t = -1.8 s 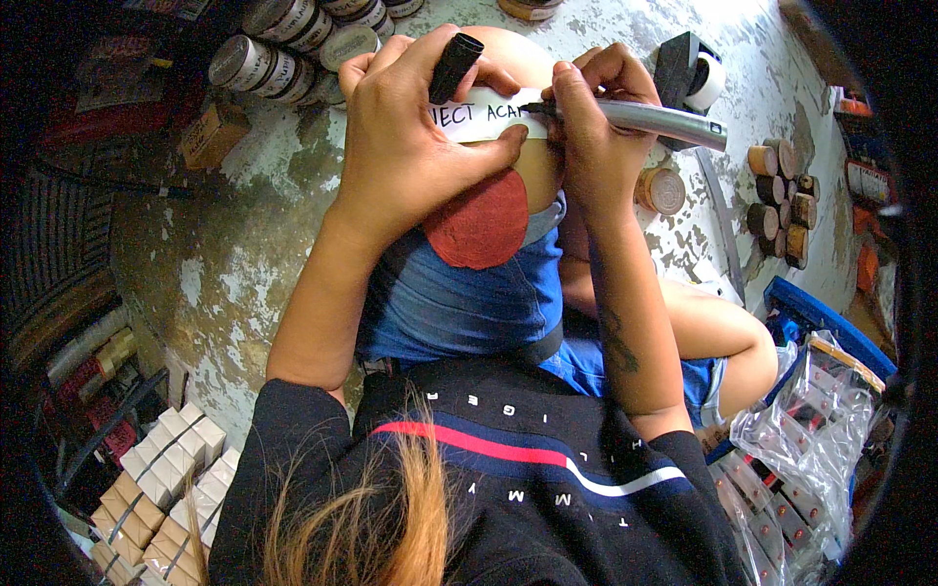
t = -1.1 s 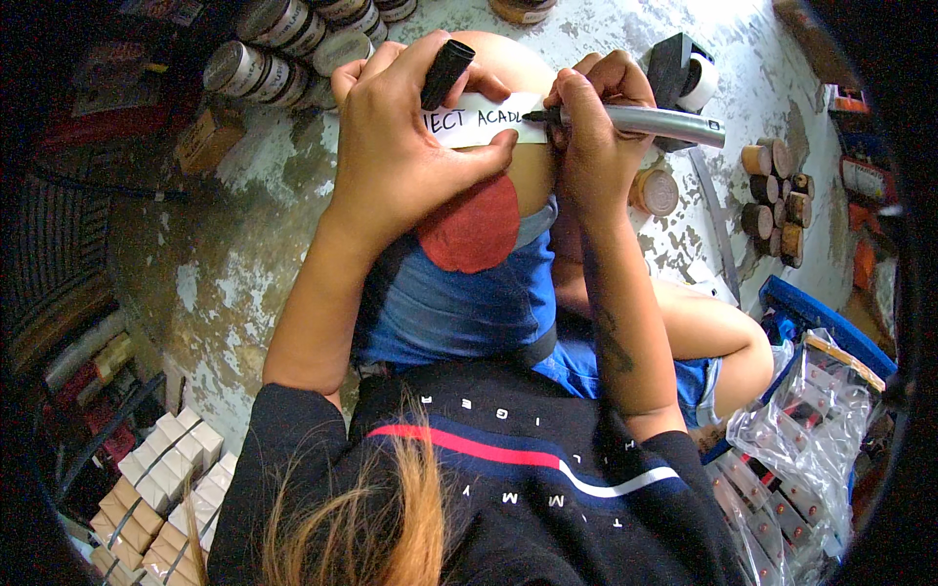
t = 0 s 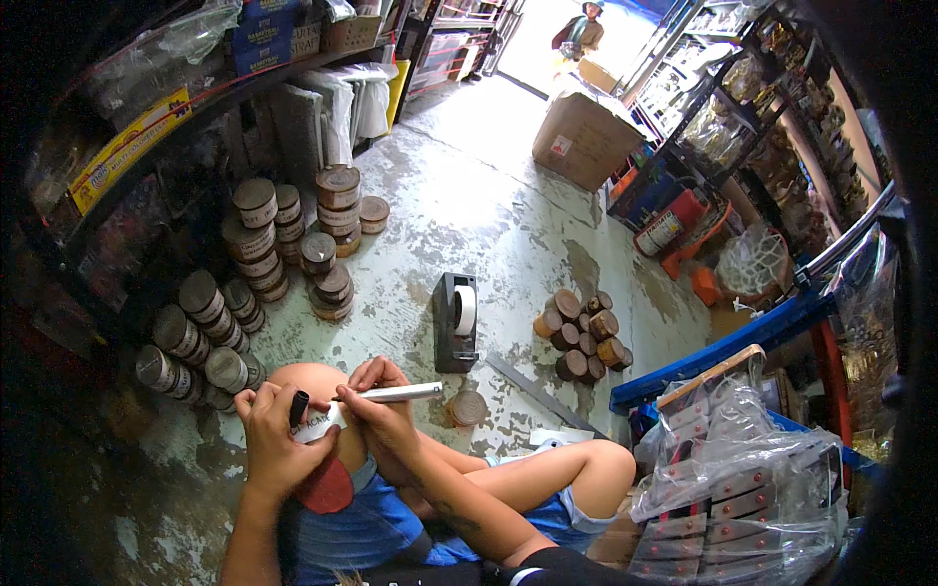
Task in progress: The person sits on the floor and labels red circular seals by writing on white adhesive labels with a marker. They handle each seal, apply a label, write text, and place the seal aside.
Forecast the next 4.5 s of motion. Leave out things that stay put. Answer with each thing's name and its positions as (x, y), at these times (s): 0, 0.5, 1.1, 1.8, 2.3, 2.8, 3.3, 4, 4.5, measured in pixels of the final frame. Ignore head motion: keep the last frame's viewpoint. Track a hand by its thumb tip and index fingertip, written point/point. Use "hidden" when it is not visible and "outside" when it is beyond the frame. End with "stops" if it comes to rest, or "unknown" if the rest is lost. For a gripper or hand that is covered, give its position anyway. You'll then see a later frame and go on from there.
silver marker pen: (390, 393) (384, 395) (381, 399) (386, 394) (393, 390) (448, 477) outside (372, 507) (363, 443)
black marker cap: (298, 407) (298, 408) (300, 406) (300, 406) (303, 408) (373, 502) (362, 490) (345, 471) (349, 407)
white handwritten label: (317, 423) (318, 422) (317, 421) (317, 421) (318, 422) (305, 441) (305, 441) (305, 441) (322, 466)
red circular seal: (324, 485) (324, 485) (324, 485) (324, 485) (324, 485) (324, 485) (324, 485) (324, 485) (283, 506)
left hand: (330, 433)/(313, 411) (331, 428)/(318, 405) (334, 431)/(322, 402) (332, 430)/(316, 400) (344, 426)/(317, 396) (396, 514)/(363, 460) (407, 570)/(408, 544) (321, 508)/(259, 475) (278, 523)/(263, 517)
right hand: (343, 389)/(365, 391) (350, 378)/(371, 396) (340, 382)/(361, 395) (347, 377)/(366, 392) (361, 369)/(377, 379) (402, 441)/(403, 463) (425, 583)/(411, 560) (391, 479)/(396, 424) (370, 446)/(382, 427)

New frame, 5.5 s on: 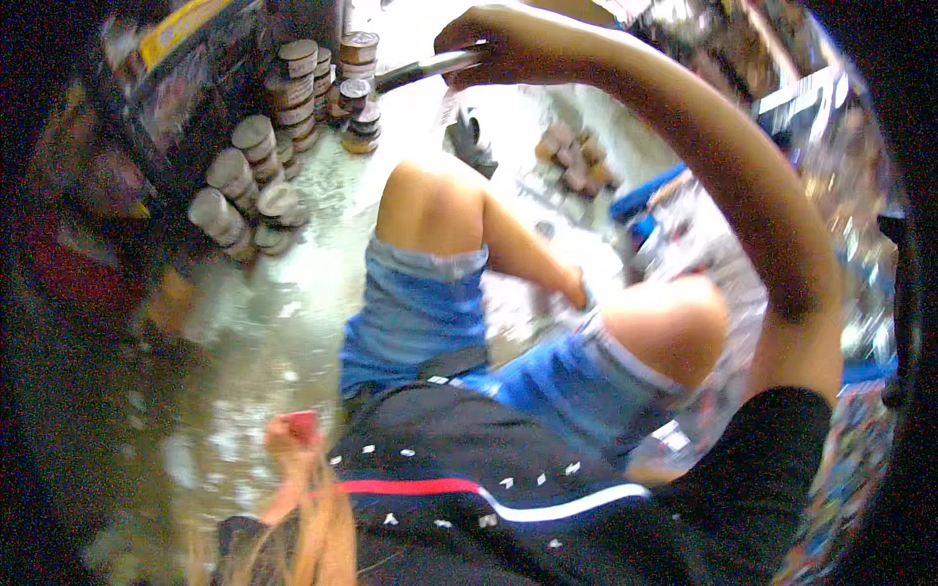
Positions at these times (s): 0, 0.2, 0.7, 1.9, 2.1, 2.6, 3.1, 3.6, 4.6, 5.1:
silver marker pen: (437, 64) (499, 98) (545, 129) (528, 242) stops
black marker cap: (396, 78) (470, 99) (530, 123) (522, 226) stops
white handwritten label: (451, 100) (504, 138) (535, 164) (583, 200) stops
red circular seal: (299, 426) (297, 432) (300, 445) hidden hidden hidden (433, 88) hidden hidden hidden
long metal ruler: (546, 204) (546, 204) (546, 204) (561, 218) (567, 215) (599, 127) outside hidden hidden hidden
left hand: (310, 437)/(282, 415) (314, 441)/(281, 419) (316, 452)/(283, 434) (305, 401)/(292, 397) (306, 388)/(295, 385) (317, 312)/(312, 312) (475, 92)/(454, 94) outside unknown
right hand: (444, 82)/(412, 60) (543, 22)/(530, 13) (551, 155)/(551, 152) (545, 218)/(553, 205) (553, 213)/(554, 199) (587, 129)/(597, 110) (554, 47)/outside unknown

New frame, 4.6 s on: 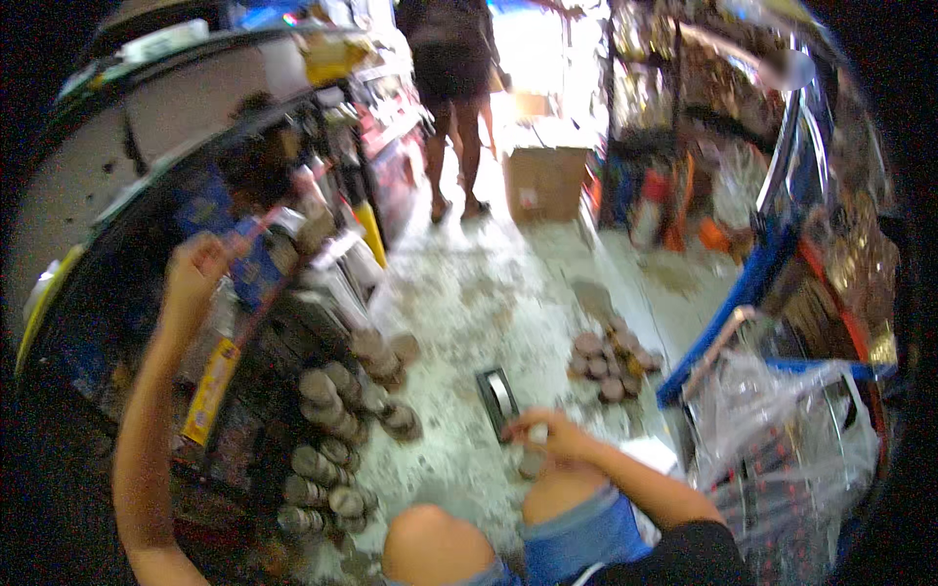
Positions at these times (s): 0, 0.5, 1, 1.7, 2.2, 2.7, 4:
black tape dispenser: (498, 403) (498, 403) (497, 390) (662, 417) (673, 425) (668, 415) (668, 415)
left hand: (227, 245)/(216, 268) (339, 521)/(339, 540) (276, 545)/(300, 567) (341, 482)/(347, 502) (327, 481)/(335, 502) (333, 494)/(311, 474) (354, 473)/(371, 509)
right hand: (523, 439)/(514, 431) (558, 457)/(568, 436) (489, 424)/(511, 398) (657, 437)/(671, 433) (675, 452)/(705, 451) (591, 470)/(592, 459) (655, 401)/(666, 395)

